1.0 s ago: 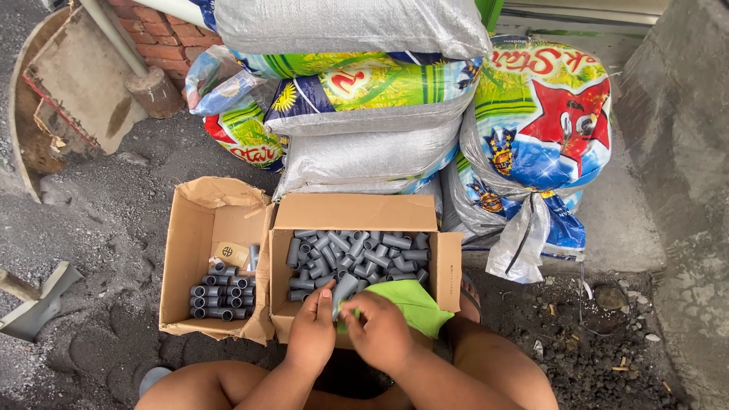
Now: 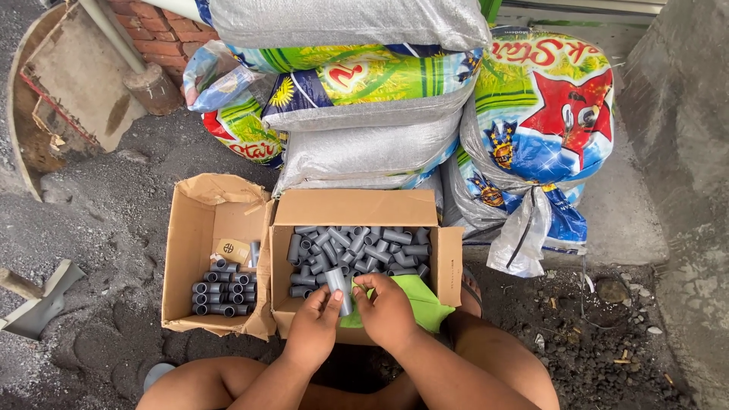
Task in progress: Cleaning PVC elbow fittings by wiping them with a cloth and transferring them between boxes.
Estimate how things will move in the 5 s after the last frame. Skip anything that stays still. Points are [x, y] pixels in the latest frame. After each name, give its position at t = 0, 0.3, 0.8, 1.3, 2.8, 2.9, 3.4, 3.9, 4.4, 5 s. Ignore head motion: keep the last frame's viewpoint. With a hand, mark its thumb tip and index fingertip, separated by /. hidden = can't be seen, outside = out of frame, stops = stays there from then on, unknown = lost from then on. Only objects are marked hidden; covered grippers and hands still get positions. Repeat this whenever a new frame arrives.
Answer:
green cloth: [415, 302] [416, 301] [416, 300] [415, 300] [412, 278] [414, 277] [408, 280] [391, 285] [409, 303] [407, 322]
gray PVC fitting: [338, 290] [342, 292] [336, 289] [339, 285] [248, 275] stops
gray PVC fitting: hidden hidden hidden hidden hidden hidden hidden [352, 268] [333, 307] [335, 329]
left hand: [339, 293]/[347, 288] [341, 300]/[349, 285] [331, 290]/[343, 292] [332, 287]/[340, 283] [361, 272]/[350, 261] [363, 274]/[353, 260] [343, 293]/[347, 280] [353, 274]/[340, 275] [344, 314]/[336, 319] [343, 343]/[336, 345]
right hand: [356, 291]/[354, 284] [359, 288]/[352, 279] [350, 296]/[344, 284] [367, 279]/[364, 273] [452, 241]/[455, 233] [451, 243]/[452, 234] [437, 250]/[435, 244] [402, 254]/[399, 247] [352, 315]/[346, 306] [353, 337]/[347, 330]

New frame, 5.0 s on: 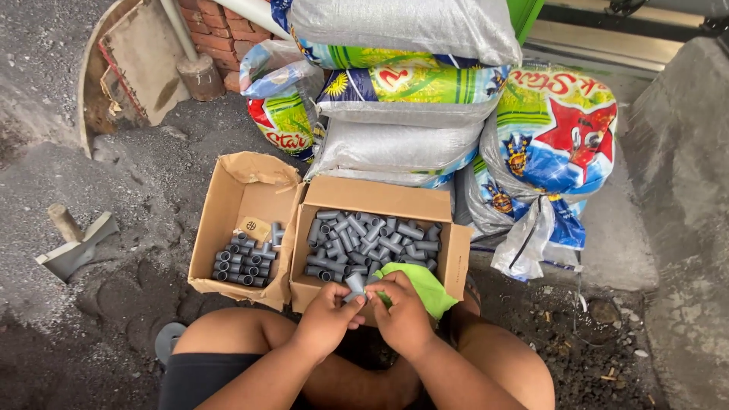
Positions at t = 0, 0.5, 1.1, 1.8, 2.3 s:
green cloth: [421, 287] [431, 290] [419, 282] [433, 271] [399, 253]
gray PVC fitting: [357, 286] [366, 274] [360, 262] [374, 237] [385, 220]
left hand: [363, 297]/[355, 301] [369, 286]/[365, 281] [359, 271]/[358, 265] [373, 250]/[367, 238] [382, 230]/[374, 220]
right hand: [372, 295]/[367, 289] [380, 275]/[378, 268] [368, 273]/[364, 266] [379, 252]/[373, 241] [404, 223]/[401, 218]

